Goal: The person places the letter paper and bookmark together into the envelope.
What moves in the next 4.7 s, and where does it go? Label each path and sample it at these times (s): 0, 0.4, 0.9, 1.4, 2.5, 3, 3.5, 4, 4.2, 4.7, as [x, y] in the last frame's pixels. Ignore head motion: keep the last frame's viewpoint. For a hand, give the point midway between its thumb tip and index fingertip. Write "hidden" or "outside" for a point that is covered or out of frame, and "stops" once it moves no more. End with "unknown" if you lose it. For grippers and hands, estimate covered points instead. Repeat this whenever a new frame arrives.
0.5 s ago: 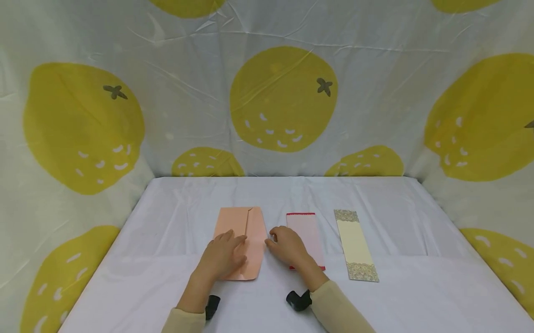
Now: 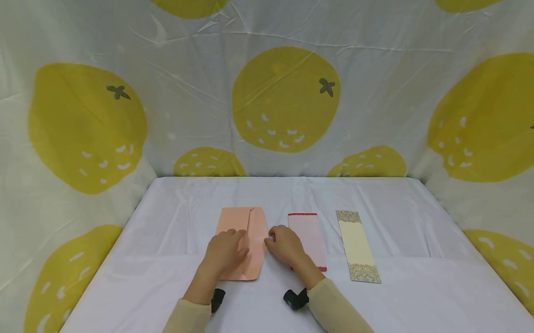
right hand: [273, 240] [273, 239] [271, 238] [266, 240] [272, 237] [271, 237] [271, 236] [281, 228] [296, 226] [335, 228]

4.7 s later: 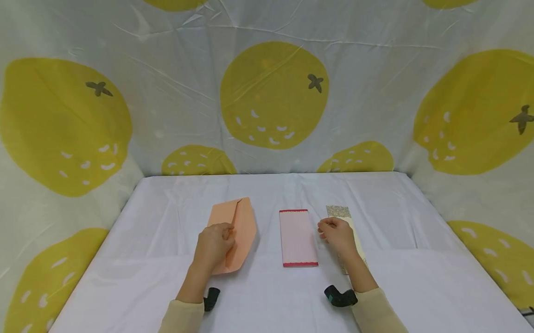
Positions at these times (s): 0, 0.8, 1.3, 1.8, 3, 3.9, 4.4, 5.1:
pink letter paper with red edges: [298, 238] [298, 238] [298, 238] [298, 238] [295, 237] [288, 228] [273, 229] [255, 229]
right hand: [326, 224] [321, 228] [320, 228] [317, 228] [314, 228] [307, 218] [291, 219] [274, 217]

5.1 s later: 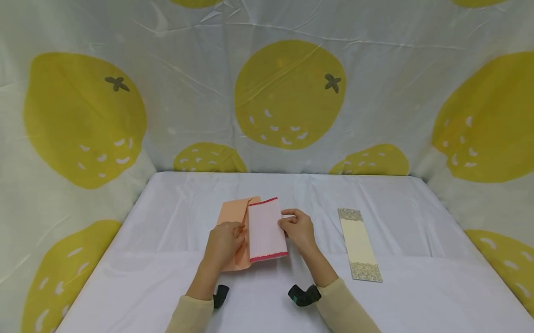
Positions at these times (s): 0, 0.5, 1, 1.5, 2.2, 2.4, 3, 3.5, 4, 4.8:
pink letter paper with red edges: [266, 229] [262, 228] [252, 231] [249, 233] [246, 232] [245, 233] [245, 230] [245, 224] stops
right hand: [285, 218] [282, 217] [269, 222] [263, 225] [257, 228] [255, 229] [251, 229] [259, 227] [267, 227] [290, 228]

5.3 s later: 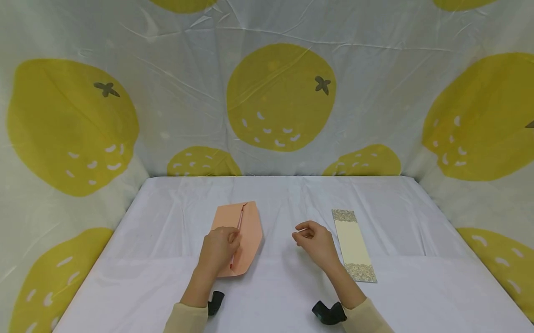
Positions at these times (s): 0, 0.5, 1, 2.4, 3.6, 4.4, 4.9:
cream bookmark with patterned ends: [354, 244] [354, 244] [354, 244] [354, 244] [354, 242] [338, 239] [319, 236]
right hand: [300, 233] [320, 235] [336, 233] [367, 237] [372, 238] [356, 233] [337, 228]

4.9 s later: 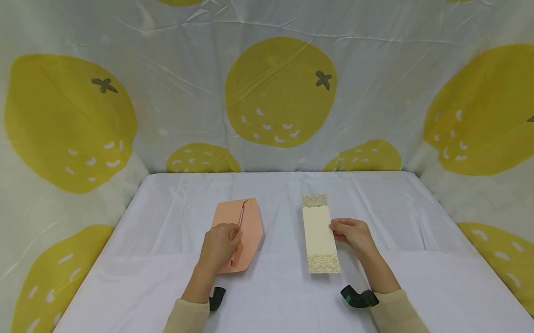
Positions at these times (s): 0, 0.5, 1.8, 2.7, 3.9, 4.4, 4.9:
cream bookmark with patterned ends: [320, 233] [302, 230] [264, 233] [253, 233] [245, 227] stops
right hand: [337, 224] [318, 220] [280, 225] [271, 223] [257, 222] [253, 223] [251, 225]

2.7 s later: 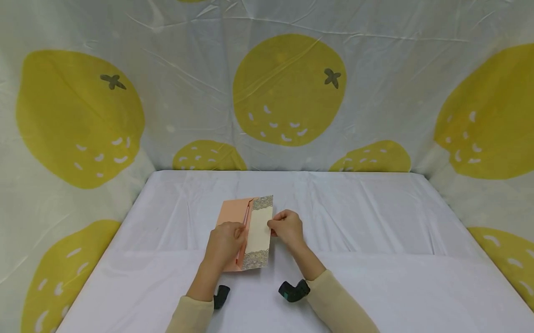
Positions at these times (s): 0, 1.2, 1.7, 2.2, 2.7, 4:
cream bookmark with patterned ends: [259, 232] [250, 226] [248, 228] [248, 227] [248, 226] hidden
right hand: [277, 223] [263, 221] [259, 222] [256, 224] [255, 226] [262, 226]

